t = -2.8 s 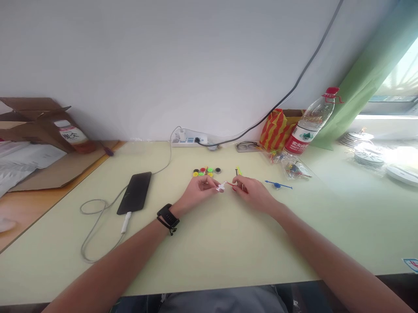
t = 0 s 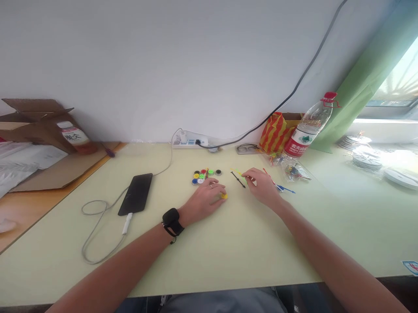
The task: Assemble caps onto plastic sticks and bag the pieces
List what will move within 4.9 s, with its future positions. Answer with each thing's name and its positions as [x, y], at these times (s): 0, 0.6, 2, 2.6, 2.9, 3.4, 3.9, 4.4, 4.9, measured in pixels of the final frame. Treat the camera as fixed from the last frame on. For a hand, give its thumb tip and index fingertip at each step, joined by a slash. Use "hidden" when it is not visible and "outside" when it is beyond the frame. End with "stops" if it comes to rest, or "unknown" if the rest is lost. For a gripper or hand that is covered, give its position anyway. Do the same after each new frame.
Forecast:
yellow cap: [224, 197] [221, 186] [224, 193] [229, 192] [226, 188] [225, 186] [223, 188] [224, 189] [225, 191]
yellow plastic stick: [243, 177] [236, 173] [227, 193] [231, 197] [228, 192] [227, 187] [225, 193] [226, 191] [227, 195]
left hand: [224, 200]/[227, 199] [226, 193]/[224, 185] [228, 198]/[227, 195] [229, 198]/[229, 190] [224, 190]/[223, 186] [224, 190]/[222, 185] [222, 186]/[221, 186] [223, 188]/[222, 188] [224, 190]/[223, 189]
right hand: [247, 178]/[241, 179] [240, 177]/[240, 178] [232, 193]/[232, 192] [236, 183]/[235, 170] [237, 184]/[235, 166] [237, 180]/[233, 171] [233, 192]/[230, 170] [231, 188]/[239, 196] [231, 191]/[231, 194]

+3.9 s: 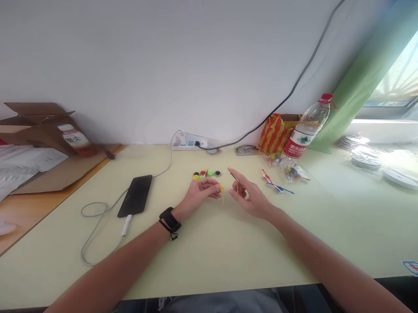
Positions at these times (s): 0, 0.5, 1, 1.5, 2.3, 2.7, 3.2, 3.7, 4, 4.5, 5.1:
green cap: [210, 173] [210, 173] [210, 173] [210, 173] [210, 173] [210, 173] [210, 173] [210, 173] [211, 174] [224, 190] [220, 198]
left hand: [221, 187]/[220, 187] [222, 189]/[221, 189] [223, 190]/[222, 190] [222, 189]/[221, 189] [226, 196]/[223, 191] [221, 194]/[222, 192] [224, 200]/[224, 181] [226, 201]/[225, 180] [225, 198]/[223, 178] [225, 202]/[231, 189] [226, 203]/[225, 201]
right hand: [232, 193]/[229, 171] [230, 189]/[238, 197] [230, 192]/[230, 195] [234, 186]/[244, 204] [227, 193]/[232, 201] [251, 179]/[258, 185] [243, 184]/[241, 179] [240, 189]/[237, 185] [240, 189]/[236, 184] [243, 186]/[240, 184] [243, 186]/[238, 184]

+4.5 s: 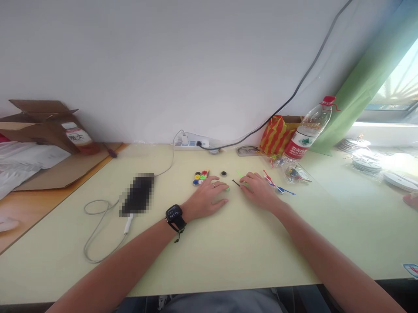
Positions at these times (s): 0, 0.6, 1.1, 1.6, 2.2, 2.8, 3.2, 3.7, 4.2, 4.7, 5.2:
green cap: [227, 190] [222, 198] [222, 188] [223, 186] [225, 189] [226, 192] [229, 193] [227, 188] [229, 190] hidden hidden
green plastic stick: [242, 183] hidden hidden [235, 177] [229, 189] [229, 192] [228, 199] [229, 190] [231, 194] hidden hidden
left hand: [227, 201]/[232, 189] [228, 203]/[227, 201] [227, 193]/[225, 188] [229, 194]/[226, 185] [229, 195]/[229, 188] [231, 199]/[227, 195] [230, 197]/[229, 191] [226, 191]/[225, 186] [230, 198]/[225, 191] [229, 196]/[228, 191] [226, 200]/[229, 199]
right hand: [244, 186]/[241, 185] [244, 186]/[239, 184] [244, 183]/[241, 178] [243, 176]/[240, 175] [230, 191]/[231, 188] [231, 192]/[232, 189] [234, 188]/[233, 177] [238, 182]/[249, 204] [230, 190]/[236, 199] [254, 182]/[260, 186] [244, 188]/[242, 191]

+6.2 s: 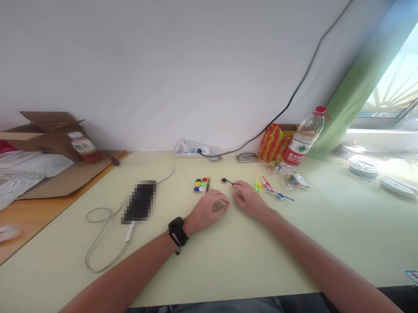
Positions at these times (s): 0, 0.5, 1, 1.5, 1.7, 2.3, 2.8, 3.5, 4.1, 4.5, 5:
black cap: [224, 180] [229, 207] [224, 199] [227, 199] [227, 199] [227, 200] [231, 198] [230, 195] [238, 203] [234, 227] [234, 228]
black plastic stick: [233, 184] [236, 202] [232, 199] [229, 200] [226, 201] [225, 202] [233, 201] [233, 197] [241, 204] [238, 227] [239, 229]
left hand: [227, 207]/[230, 206] [230, 213]/[233, 207] [228, 204]/[230, 197] [231, 206]/[235, 198] [231, 205]/[235, 197] [229, 205]/[232, 200] [230, 203]/[230, 194] [228, 200]/[227, 195] [217, 182]/[227, 190] [224, 188]/[244, 212] [222, 187]/[239, 212]
right hand: [236, 195]/[230, 190] [233, 194]/[247, 201] [235, 200]/[238, 201] [230, 201]/[232, 201] [229, 201]/[233, 199] [230, 200]/[232, 198] [236, 190]/[234, 181] [233, 193]/[238, 205] [235, 205]/[237, 208] [232, 235]/[234, 232] [232, 232]/[232, 230]

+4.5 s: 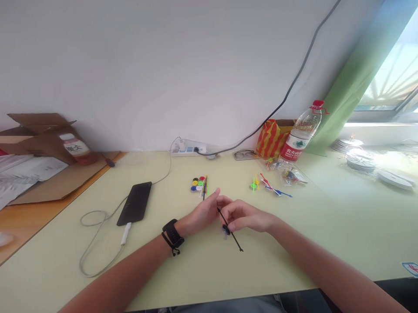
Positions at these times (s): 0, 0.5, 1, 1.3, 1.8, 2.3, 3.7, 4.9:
red stick with red cap: [266, 182] [266, 182] [266, 182] [266, 182] [266, 182] hidden [242, 187] [242, 191]
blue stick with blue cap: [278, 192] [278, 192] [278, 192] [278, 192] [278, 192] hidden [246, 196] [256, 200]
black cap: [227, 229] [227, 231] [229, 231] [222, 245] [237, 196] stops
black plastic stick: [230, 230] [231, 232] [232, 231] [226, 244] [240, 196] [239, 200] stops
small clear plastic bag: [211, 156] [211, 156] [211, 156] [211, 156] [211, 156] [211, 156] [215, 155] [220, 160]
left hand: [220, 187]/[241, 211] [218, 186]/[235, 211] [218, 187]/[237, 212] [222, 191]/[239, 219] [212, 181]/[221, 206] [222, 193]/[223, 209] [221, 154]/[212, 149] [205, 176]/[211, 162]
right hand: [228, 235]/[230, 231] [228, 232]/[229, 230] [232, 234]/[232, 231] [226, 249]/[226, 244] [239, 196]/[245, 200] [259, 178]/[262, 177] [240, 184]/[240, 192] [234, 168]/[236, 164]

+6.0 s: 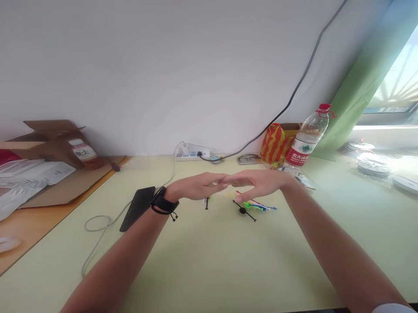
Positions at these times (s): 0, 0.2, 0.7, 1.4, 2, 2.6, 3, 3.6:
small clear plastic bag: [225, 183] [224, 185] [217, 189] [218, 191] [214, 185] [221, 175] [219, 181] [220, 176]
left hand: [230, 186]/[232, 190] [233, 189]/[239, 190] [226, 184]/[234, 175] [219, 201]/[232, 184] [214, 192]/[230, 182] [205, 193]/[213, 173] [206, 197]/[211, 175] [208, 189]/[213, 176]
right hand: [237, 204]/[216, 185] [237, 210]/[212, 193] [244, 225]/[212, 201] [255, 220]/[219, 187] [235, 191]/[221, 184] [245, 168]/[241, 169] [240, 194]/[237, 194] [240, 187]/[238, 186]

